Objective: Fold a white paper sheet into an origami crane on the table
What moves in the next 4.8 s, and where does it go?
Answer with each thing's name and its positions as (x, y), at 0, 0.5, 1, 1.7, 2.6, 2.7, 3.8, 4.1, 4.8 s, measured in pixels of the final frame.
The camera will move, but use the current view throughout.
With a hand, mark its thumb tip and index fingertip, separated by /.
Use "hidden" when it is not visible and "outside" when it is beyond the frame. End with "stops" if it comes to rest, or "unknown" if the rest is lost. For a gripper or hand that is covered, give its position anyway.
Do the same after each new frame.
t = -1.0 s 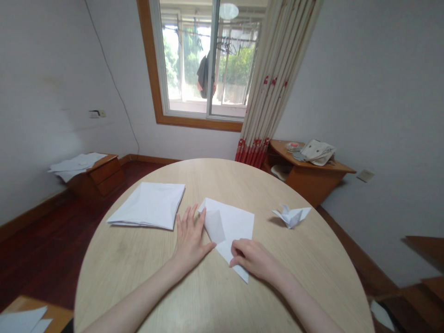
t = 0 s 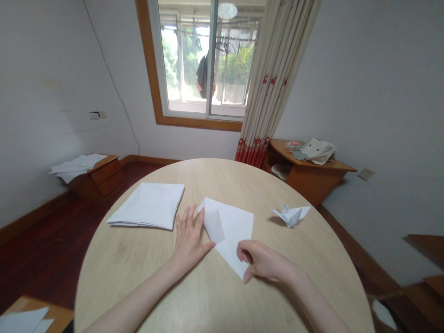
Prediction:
left hand: (210, 238)/(204, 208) (212, 238)/(212, 211) (212, 239)/(224, 223) (216, 240)/(213, 246) (212, 250)/(215, 228) (210, 248)/(216, 227) (198, 238)/(210, 234) (214, 248)/(218, 241) (217, 257)/(219, 259)
right hand: (246, 285)/(247, 264) (233, 254)/(234, 255) (230, 245)/(221, 238) (229, 247)/(220, 239) (229, 249)/(223, 232) (229, 249)/(223, 233) (235, 273)/(226, 246) unknown

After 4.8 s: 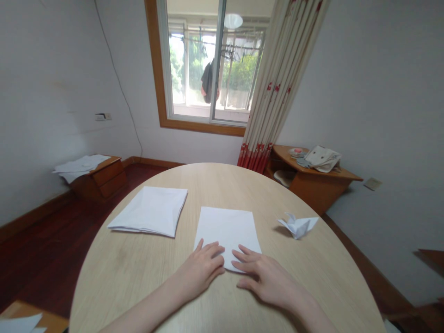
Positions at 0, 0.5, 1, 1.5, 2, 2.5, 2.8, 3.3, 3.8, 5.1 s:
left hand: (221, 270)/(223, 271) (215, 259)/(216, 260) (217, 254)/(214, 256) (220, 259)/(220, 259) (222, 265)/(222, 267) (221, 271)/(227, 268) (222, 272)/(231, 268) (221, 272)/(233, 262) (222, 271)/(232, 261) (219, 262)/(228, 254)
right hand: (239, 284)/(228, 264) (249, 271)/(239, 271) (249, 248)/(254, 258) (245, 246)/(246, 226) (241, 250)/(238, 246) (239, 250)/(236, 251) (239, 251)/(234, 251) (238, 248)/(233, 251) (236, 249)/(233, 249) (239, 246)/(244, 254)

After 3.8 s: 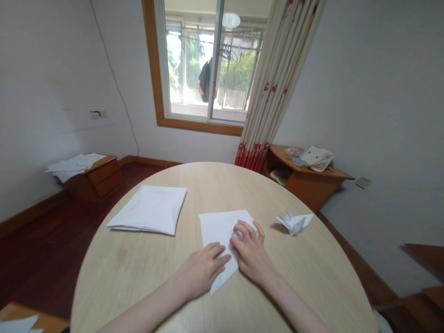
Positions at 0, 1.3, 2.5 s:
white paper sheet: (225, 240) (218, 233) (218, 234)
left hand: (222, 267)/(231, 257) (218, 259)/(228, 251) (219, 259)/(227, 251)
right hand: (235, 245)/(231, 246) (238, 243)/(242, 250) (239, 271)/(239, 283)

